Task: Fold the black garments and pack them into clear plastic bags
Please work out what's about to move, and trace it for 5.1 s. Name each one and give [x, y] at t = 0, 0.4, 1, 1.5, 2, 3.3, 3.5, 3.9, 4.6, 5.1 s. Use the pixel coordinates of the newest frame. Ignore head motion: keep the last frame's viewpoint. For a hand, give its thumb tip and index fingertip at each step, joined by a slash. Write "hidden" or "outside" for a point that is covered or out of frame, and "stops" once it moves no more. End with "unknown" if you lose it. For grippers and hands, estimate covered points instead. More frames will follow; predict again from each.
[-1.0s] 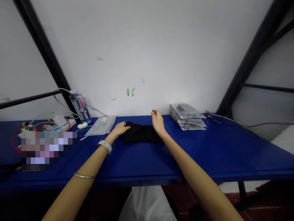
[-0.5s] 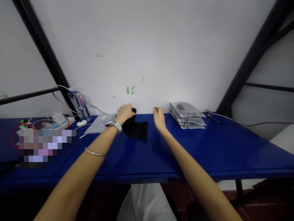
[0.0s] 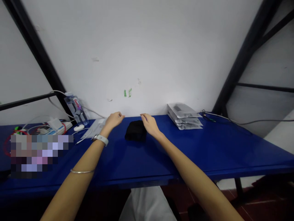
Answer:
black garment: [136, 131] [134, 132] [140, 125] [141, 125] [136, 128] [129, 131] [129, 128] [131, 127] [131, 127] hidden
clear plastic bag: [94, 129] [96, 127] [106, 130] [107, 129] [112, 129] [109, 129] [110, 128] [110, 128] [110, 128] [114, 126]
left hand: [124, 116]/[122, 119] [110, 126]/[107, 127] [123, 131]/[123, 133] [124, 129]/[124, 131] [126, 127]/[129, 128] [126, 126]/[129, 129] [127, 126]/[130, 128] [127, 125]/[129, 127] [127, 126]/[130, 128] [129, 126]/[134, 126]
right hand: [142, 115]/[139, 115] [125, 140]/[130, 125] [135, 129]/[135, 122] [135, 129]/[136, 122] [131, 136]/[129, 126] [127, 139]/[123, 135] [125, 135]/[123, 132] [122, 135]/[121, 127] [122, 134]/[121, 133] [123, 133]/[120, 128]

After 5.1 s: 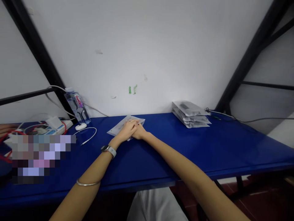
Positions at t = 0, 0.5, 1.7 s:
clear plastic bag: [125, 126] [147, 122] [142, 122]
left hand: [136, 125]/[141, 125] [138, 132]/[138, 129] [128, 128]/[129, 130]
right hand: [129, 132]/[126, 127] [142, 123]/[143, 118] [155, 125]/[155, 126]

